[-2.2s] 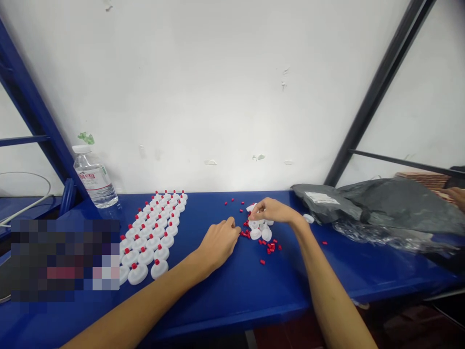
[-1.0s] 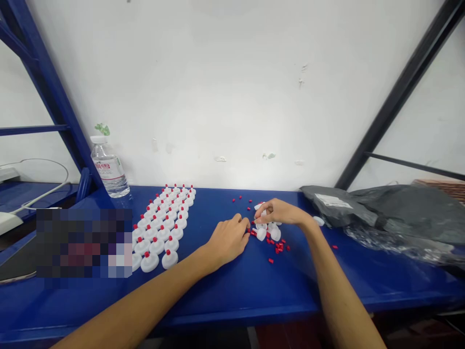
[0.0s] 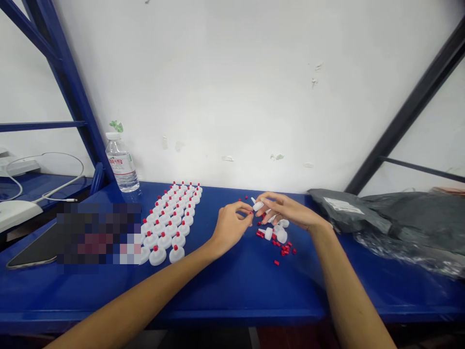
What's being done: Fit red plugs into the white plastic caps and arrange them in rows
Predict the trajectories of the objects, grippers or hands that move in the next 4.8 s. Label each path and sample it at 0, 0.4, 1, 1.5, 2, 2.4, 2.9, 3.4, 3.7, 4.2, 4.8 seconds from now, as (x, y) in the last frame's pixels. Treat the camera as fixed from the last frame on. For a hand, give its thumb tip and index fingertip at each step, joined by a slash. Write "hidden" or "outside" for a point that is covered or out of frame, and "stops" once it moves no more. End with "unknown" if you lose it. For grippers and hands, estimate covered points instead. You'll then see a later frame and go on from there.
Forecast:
white plastic cap: (258, 206) (252, 211) (250, 210) (247, 205) (248, 207) (248, 207) (242, 187) (205, 190) stops
small red plug: (252, 212) (247, 204) (247, 201) (244, 197) (245, 198) (248, 197) (242, 181) (206, 185) stops
left hand: (252, 215)/(254, 212) (250, 205)/(249, 202) (248, 205)/(250, 198) (249, 209)/(247, 191) (248, 212)/(249, 195) (247, 212)/(252, 194) (244, 223)/(241, 227) (238, 229)/(239, 226) (237, 225)/(237, 223) (255, 233)/(258, 228) (256, 229)/(257, 232)
right hand: (262, 201)/(257, 204) (254, 215)/(255, 213) (254, 212)/(252, 209) (251, 204)/(249, 202) (252, 209)/(244, 209) (251, 211)/(245, 210) (236, 192)/(239, 188) (203, 190)/(206, 188) (210, 189)/(213, 181) (268, 218)/(269, 219) (269, 210)/(270, 210)

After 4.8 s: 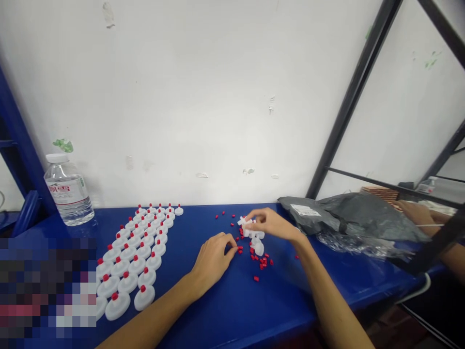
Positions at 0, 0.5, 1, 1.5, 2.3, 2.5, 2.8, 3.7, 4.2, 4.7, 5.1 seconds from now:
white plastic cap: (246, 223) (256, 203) (236, 222) (231, 230) (228, 229) (228, 230) (229, 232) (232, 224) (198, 215) (184, 218) (180, 218)
small red plug: hidden (234, 248) (223, 218) (226, 223) (227, 220) (227, 220) (228, 222) (231, 214) (197, 209) (186, 211) (182, 211)
left hand: (235, 247)/(237, 251) (231, 248)/(236, 250) (224, 220)/(225, 220) (227, 223)/(227, 222) (229, 232)/(230, 217) (227, 232)/(231, 218) (227, 235)/(231, 221) (225, 237)/(224, 215) (218, 246)/(221, 239) (216, 251)/(217, 251) (217, 250)/(216, 251)
right hand: (245, 226)/(246, 225) (253, 201)/(254, 202) (234, 226)/(236, 212) (228, 238)/(227, 218) (229, 232)/(227, 213) (229, 233)/(226, 213) (228, 235)/(226, 216) (229, 230)/(230, 212) (193, 223)/(194, 213) (181, 225)/(185, 215) (178, 224)/(183, 215)

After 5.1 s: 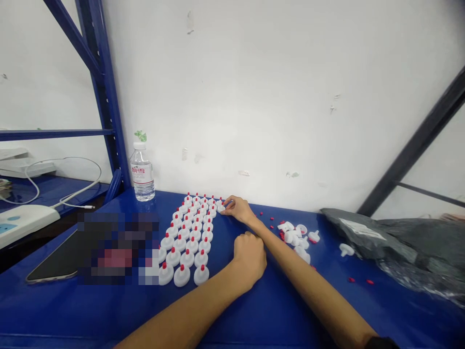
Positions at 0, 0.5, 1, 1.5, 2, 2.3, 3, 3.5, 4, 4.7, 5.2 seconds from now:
small red plug: hidden hidden hidden hidden hidden hidden hidden (279, 249) (274, 235) (266, 216) (268, 215)
left hand: (259, 247)/(256, 247) (259, 248)/(256, 247) (259, 247)/(256, 247) (259, 249)/(257, 248) (259, 249)/(255, 245) (259, 246)/(256, 245) (278, 246)/(281, 242) (278, 249)/(278, 249) (271, 247)/(272, 249) (267, 216)/(266, 216) (270, 214)/(266, 214)
right hand: (220, 214)/(224, 206) (220, 216)/(223, 213) (217, 220)/(215, 217) (215, 225)/(213, 225) (223, 222)/(220, 224) (272, 208)/(270, 213) (280, 219)/(282, 222) (285, 210)/(284, 213) (281, 215)/(276, 211) (278, 227)/(270, 219) (279, 228)/(270, 217)

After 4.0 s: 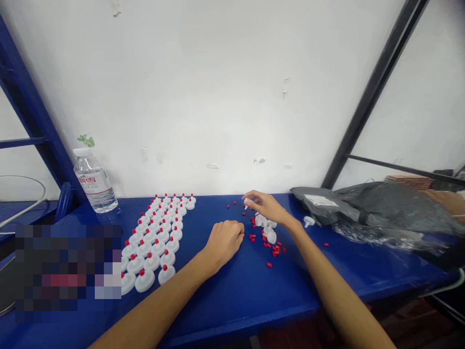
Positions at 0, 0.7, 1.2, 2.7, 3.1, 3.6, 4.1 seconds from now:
white plastic cap: (248, 202) (241, 209) (239, 209) (237, 209) (237, 211) (238, 206) (201, 214)
small red plug: (241, 223) (232, 207) (232, 206) (233, 202) (232, 203) (236, 199) (201, 209)
left hand: (241, 235)/(242, 236) (231, 206)/(232, 206) (232, 204)/(232, 205) (243, 213)/(234, 201) (243, 214)/(234, 202) (229, 206)/(232, 214) (248, 240)/(244, 252)
right hand: (247, 203)/(244, 200) (241, 215)/(236, 208) (241, 215)/(235, 207) (241, 212)/(249, 204) (241, 210)/(248, 204) (238, 207)/(242, 200) (198, 218)/(201, 207)

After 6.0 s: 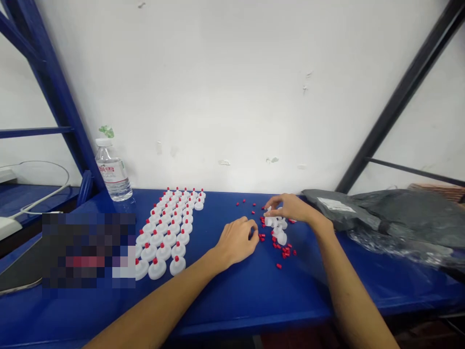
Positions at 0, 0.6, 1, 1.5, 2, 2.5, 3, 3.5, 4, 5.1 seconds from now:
white plastic cap: (268, 215) (266, 215) (260, 204) (252, 202) (253, 199) (255, 202) (253, 205) (245, 212) hidden (197, 211)
small red plug: hidden (268, 236) (263, 225) (247, 204) (244, 200) (250, 202) (248, 201) hidden hidden (197, 206)
left hand: (255, 231)/(258, 231) (263, 235)/(264, 236) (262, 226)/(261, 229) (247, 204)/(246, 205) (246, 201)/(243, 200) (250, 204)/(249, 203) (247, 204)/(249, 203) (246, 205)/(251, 199) (263, 235)/(271, 229) (262, 236)/(268, 234)
right hand: (265, 214)/(267, 210) (265, 219)/(258, 210) (260, 203)/(255, 199) (256, 206)/(249, 196) (254, 202)/(249, 194) (259, 205)/(252, 198) (255, 206)/(248, 200) (246, 217)/(240, 205) unknown

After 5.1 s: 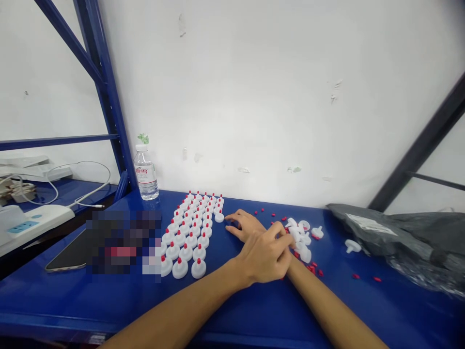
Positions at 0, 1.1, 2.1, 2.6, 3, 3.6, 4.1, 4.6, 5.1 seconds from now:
white plastic cap: hidden (292, 227) (279, 209) (272, 206) (269, 207) (272, 207) (277, 215) (281, 217) (280, 219)
small red plug: hidden hidden (273, 223) (269, 218) (267, 215) (266, 211) stops
left hand: (285, 249)/(292, 247) (282, 253)/(282, 253) (273, 224)/(273, 222) (272, 219)/(270, 219) (268, 215)/(267, 215) (271, 213)/(268, 214) (285, 221)/(276, 210) (287, 224)/(281, 219) (286, 227)/(281, 222)
right hand: (228, 228)/(224, 220) (285, 222)/(292, 223) (279, 207)/(282, 207) (275, 208)/(267, 201) (273, 210)/(263, 204) (275, 209)/(266, 207) (285, 213)/(270, 215) (289, 216)/(271, 216) (290, 217)/(269, 216)

